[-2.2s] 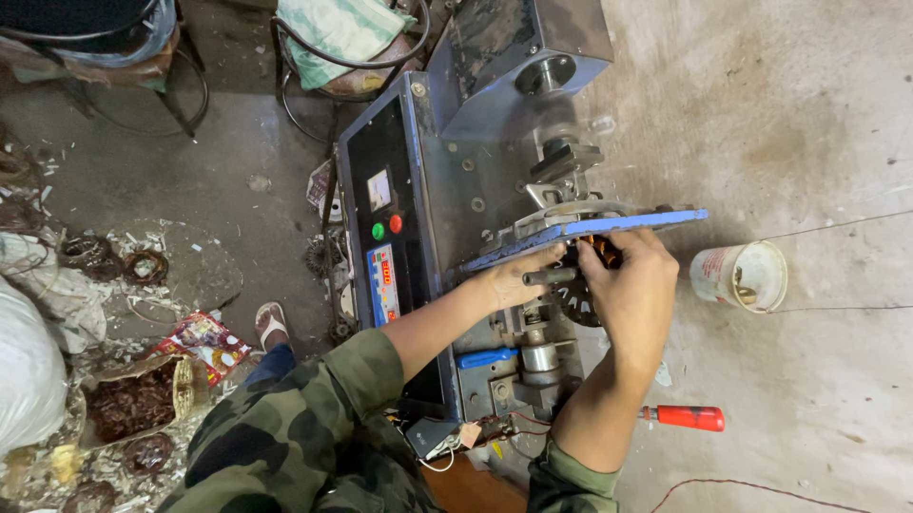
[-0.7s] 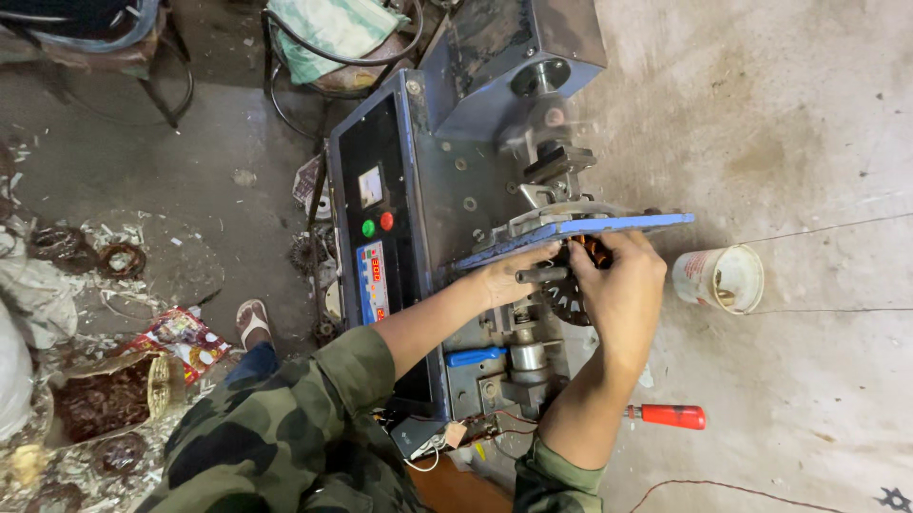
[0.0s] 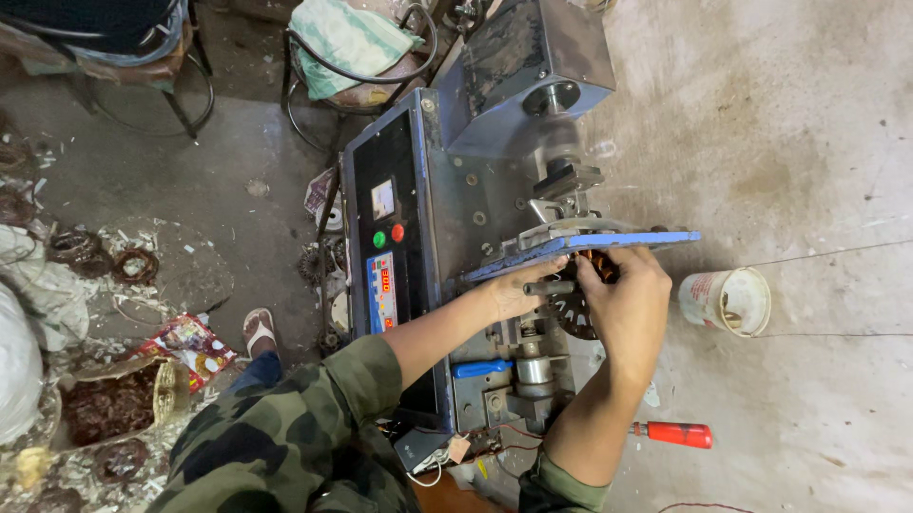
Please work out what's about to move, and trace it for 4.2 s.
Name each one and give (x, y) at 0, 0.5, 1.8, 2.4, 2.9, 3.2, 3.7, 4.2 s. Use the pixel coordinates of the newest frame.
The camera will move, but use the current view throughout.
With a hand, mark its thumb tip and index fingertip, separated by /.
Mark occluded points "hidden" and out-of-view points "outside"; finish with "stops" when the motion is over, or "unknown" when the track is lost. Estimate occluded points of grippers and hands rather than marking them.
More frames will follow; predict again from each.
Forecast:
left hand: (562, 264)/(568, 256) (562, 267)/(578, 257) (559, 263)/(568, 252) (459, 299)/(480, 299) (501, 149)/(524, 163) (489, 138)/(489, 144) (515, 177)/(523, 105) (444, 193)/(446, 175)

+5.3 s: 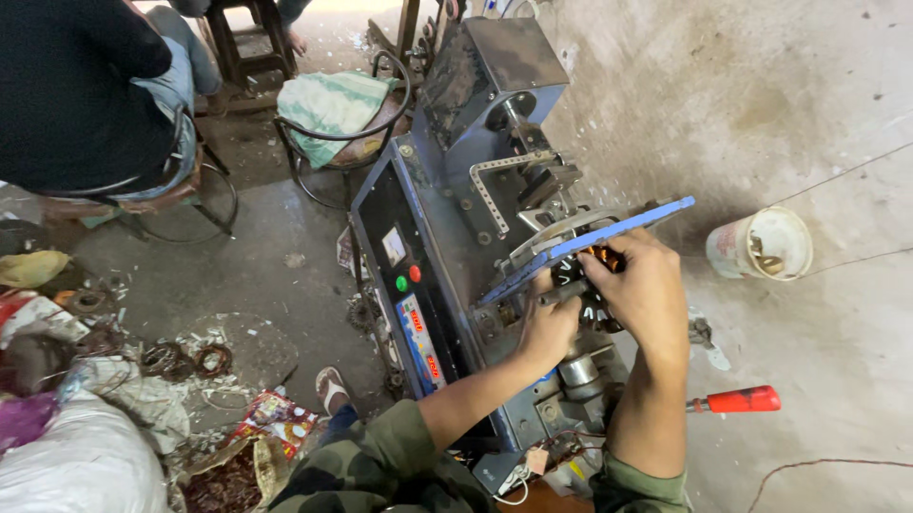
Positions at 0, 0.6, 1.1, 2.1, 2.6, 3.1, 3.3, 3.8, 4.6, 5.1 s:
round motor stator with copper coils and shaft: (598, 285) (604, 287) (596, 301) (594, 307) (617, 305) (609, 304) (606, 303) (605, 300) (604, 299) (598, 301)
left hand: (572, 298)/(559, 261) (591, 311)/(574, 266) (569, 319)/(573, 277) (567, 340)/(556, 285) (580, 272)/(600, 271) (582, 271)/(588, 266) (578, 268)/(587, 262) (576, 270)/(588, 260) (558, 297)/(590, 310) (409, 301)/(399, 286)
right hand: (587, 259)/(595, 237) (591, 265)/(607, 241) (587, 295)/(620, 282) (592, 296)/(599, 282) (611, 289)/(618, 270) (589, 278)/(597, 263) (585, 275)/(593, 260) (587, 269)/(599, 258) (588, 272)/(601, 256) (599, 275)/(613, 263)

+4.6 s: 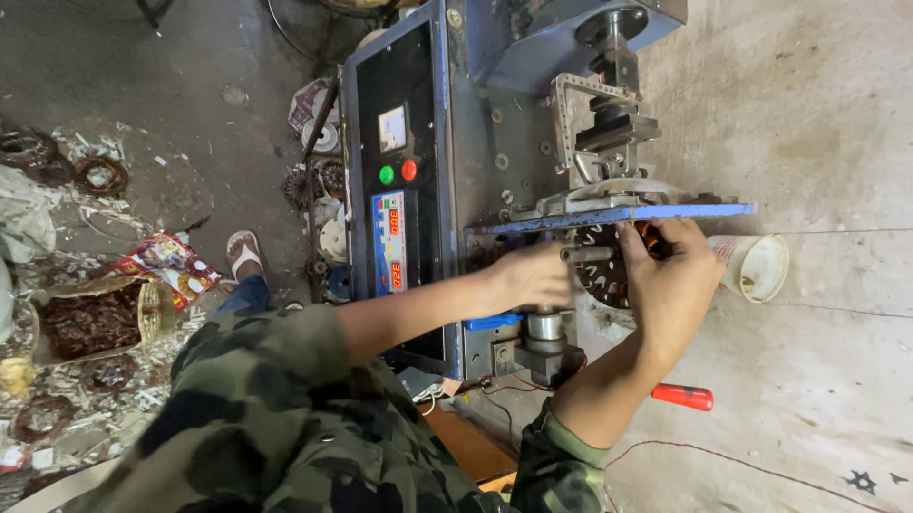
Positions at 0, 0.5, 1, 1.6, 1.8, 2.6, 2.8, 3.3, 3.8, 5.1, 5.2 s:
round motor stator with copper coils and shaft: (616, 261) (615, 261) (620, 267) (624, 265) (620, 264) (624, 265) (627, 264) (622, 261) (623, 262) (636, 270) (636, 270)
left hand: (562, 244)/(583, 266) (391, 199)/(382, 179) (391, 181)/(388, 175) (593, 236)/(607, 229) (600, 232)/(610, 223) (604, 234)/(607, 225) (607, 236)/(618, 225) (593, 233)/(599, 216) (595, 241)/(605, 214) (548, 258)/(568, 249) (547, 258)/(567, 250)

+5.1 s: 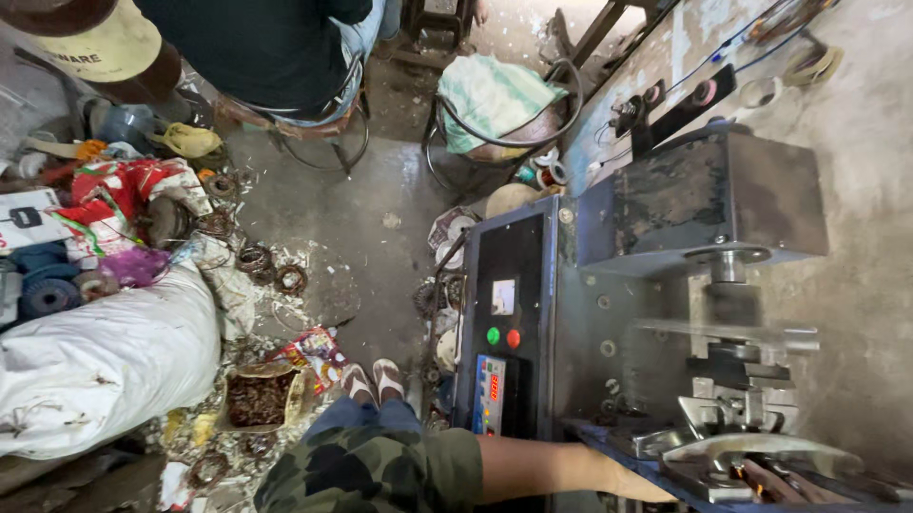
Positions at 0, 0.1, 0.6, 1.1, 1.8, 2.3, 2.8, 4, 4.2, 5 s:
round motor stator with copper coils and shaft: (763, 492) (763, 490) (768, 480) (713, 494) (703, 469) (695, 468) (714, 480) (703, 477) (702, 479) (703, 486)
left hand: (651, 424)/(677, 420) (650, 423)/(675, 420) (682, 403)/(712, 402) (650, 459)/(681, 453) (649, 387)/(675, 381) (643, 403)/(679, 419) (656, 411)/(690, 415) (638, 389)/(662, 393) (639, 390)/(662, 395) (653, 408)/(672, 410)
right hand: (750, 447)/(763, 428) (752, 450)/(765, 434) (769, 455)/(779, 439) (728, 488)/(750, 473) (740, 470)/(760, 444) (727, 457)/(748, 431) (720, 462)/(738, 443) (726, 470)/(748, 443) (724, 471)/(749, 442) (720, 476)/(744, 446)

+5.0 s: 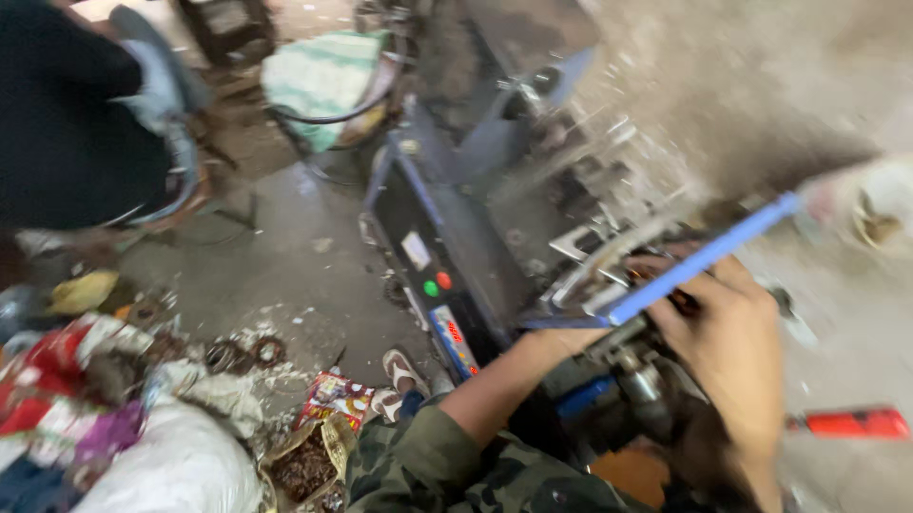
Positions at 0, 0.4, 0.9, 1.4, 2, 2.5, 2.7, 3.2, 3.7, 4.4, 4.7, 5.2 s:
left hand: (609, 271)/(629, 261) (633, 281)/(647, 268) (627, 287)/(644, 269) (628, 286)/(643, 266) (613, 294)/(640, 270) (590, 297)/(634, 267) (594, 295)/(635, 272) (618, 297)/(643, 281) (557, 366)/(579, 346) (584, 107)/(601, 94) (505, 109)/(512, 126) (626, 363)/(601, 295)
right hand: (645, 299)/(643, 262) (636, 281)/(635, 255) (652, 286)/(653, 255) (650, 286)/(649, 248) (635, 283)/(636, 258) (632, 288)/(627, 252) (631, 288)/(628, 253) (629, 290)/(624, 257) (639, 293)/(637, 259) (647, 286)/(650, 258) stops

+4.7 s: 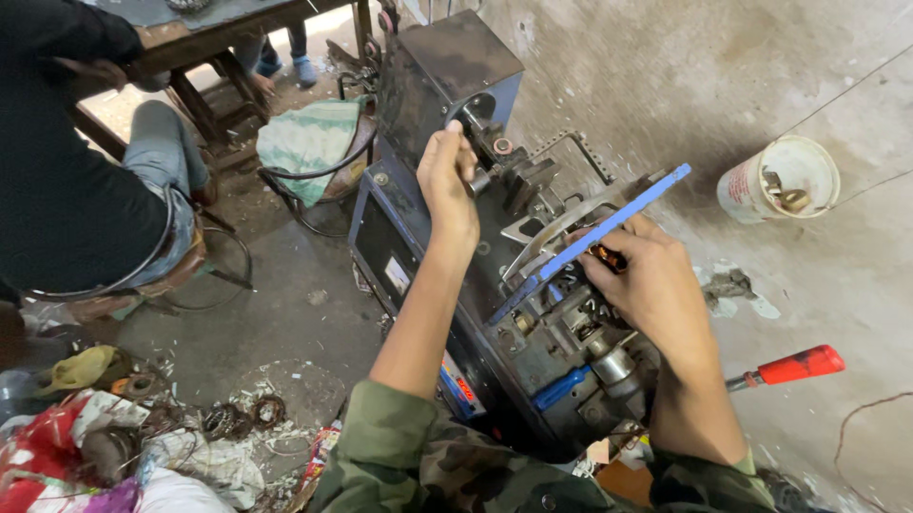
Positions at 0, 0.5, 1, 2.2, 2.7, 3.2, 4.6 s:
round motor stator with copper coils and shaft: (602, 271) (599, 275) (599, 277) (598, 288) (625, 297) (638, 279) (625, 280)
left hand: (452, 125)/(460, 139) (586, 337)/(553, 275) (597, 294)/(568, 254) (588, 316)/(582, 274) (612, 322)/(602, 256) (594, 260)/(611, 246) (564, 264)/(596, 241)
right hand: (582, 258)/(577, 232) (585, 259)/(580, 233) (590, 257)/(597, 228) (590, 285)/(597, 264) (643, 290)/(651, 276) (636, 264)/(642, 246) (600, 249)/(604, 228)

